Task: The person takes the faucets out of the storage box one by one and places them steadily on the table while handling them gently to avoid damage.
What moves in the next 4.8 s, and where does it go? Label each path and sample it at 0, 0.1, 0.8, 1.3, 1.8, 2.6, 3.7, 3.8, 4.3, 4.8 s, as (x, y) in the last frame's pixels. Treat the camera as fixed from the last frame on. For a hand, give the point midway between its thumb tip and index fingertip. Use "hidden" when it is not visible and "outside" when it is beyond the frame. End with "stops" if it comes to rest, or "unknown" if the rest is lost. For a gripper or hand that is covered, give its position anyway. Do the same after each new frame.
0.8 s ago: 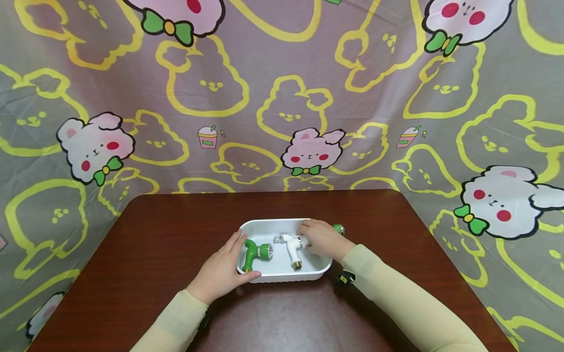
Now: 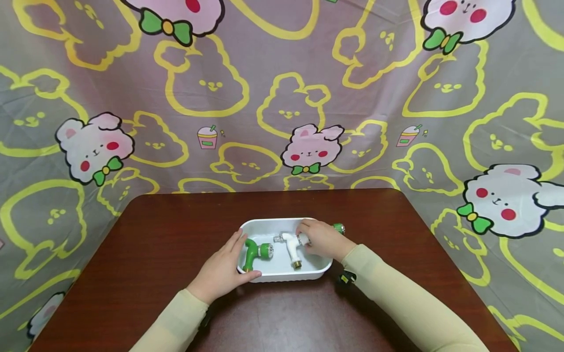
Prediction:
white faucet: (293, 243) (293, 244) (292, 243) (291, 242) (292, 242) (291, 242) (291, 239) (291, 238) (293, 233) (302, 229)
right hand: (300, 242) (300, 241) (299, 241) (299, 239) (299, 239) (299, 240) (299, 237) (299, 236) (303, 232) (313, 229)

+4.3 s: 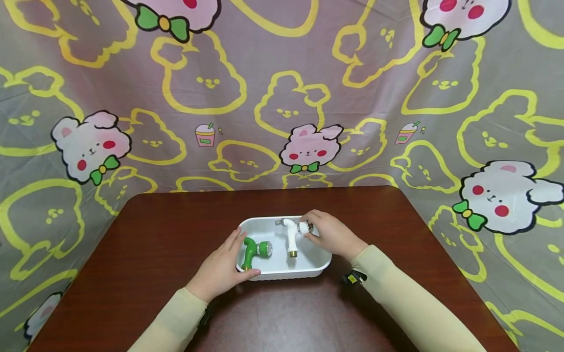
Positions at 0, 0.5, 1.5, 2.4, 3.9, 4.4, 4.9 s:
white faucet: (293, 231) (302, 227) (320, 221) (337, 217) (353, 226) stops
right hand: (302, 230) (312, 226) (330, 220) (347, 217) (362, 223) stops

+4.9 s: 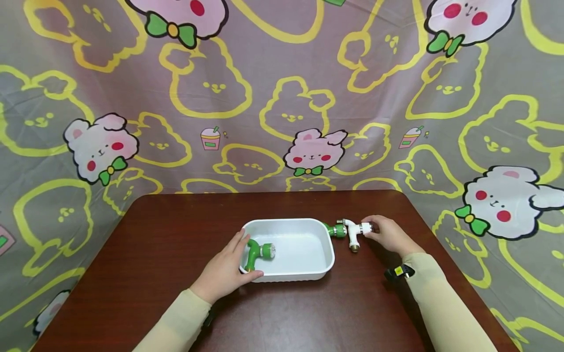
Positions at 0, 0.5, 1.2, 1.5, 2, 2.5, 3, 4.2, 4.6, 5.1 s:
right hand: (364, 229) (363, 230) (362, 231) (360, 224) (348, 216) (331, 219) (321, 221) (298, 229) (292, 232) (284, 237)

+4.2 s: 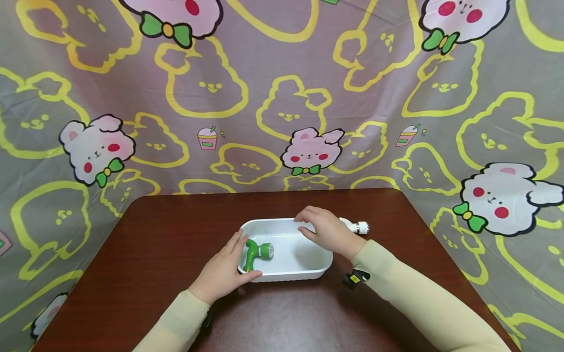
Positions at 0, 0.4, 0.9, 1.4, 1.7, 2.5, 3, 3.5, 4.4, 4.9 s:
right hand: (296, 227) (290, 231) (282, 236) (274, 242) (271, 246) (268, 251) (265, 252) (263, 253) (263, 248) (265, 242)

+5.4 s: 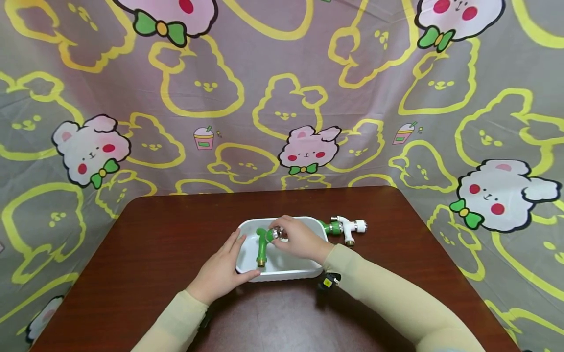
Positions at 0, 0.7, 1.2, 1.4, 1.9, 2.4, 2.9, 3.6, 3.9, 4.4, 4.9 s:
green faucet: (264, 240) (289, 224) (311, 218) (322, 215) (340, 214) (355, 215) (364, 218) (370, 219) (372, 219) stops
right hand: (270, 237) (297, 221) (321, 214) (332, 211) (351, 210) (365, 211) (372, 215) (379, 215) (381, 216) stops

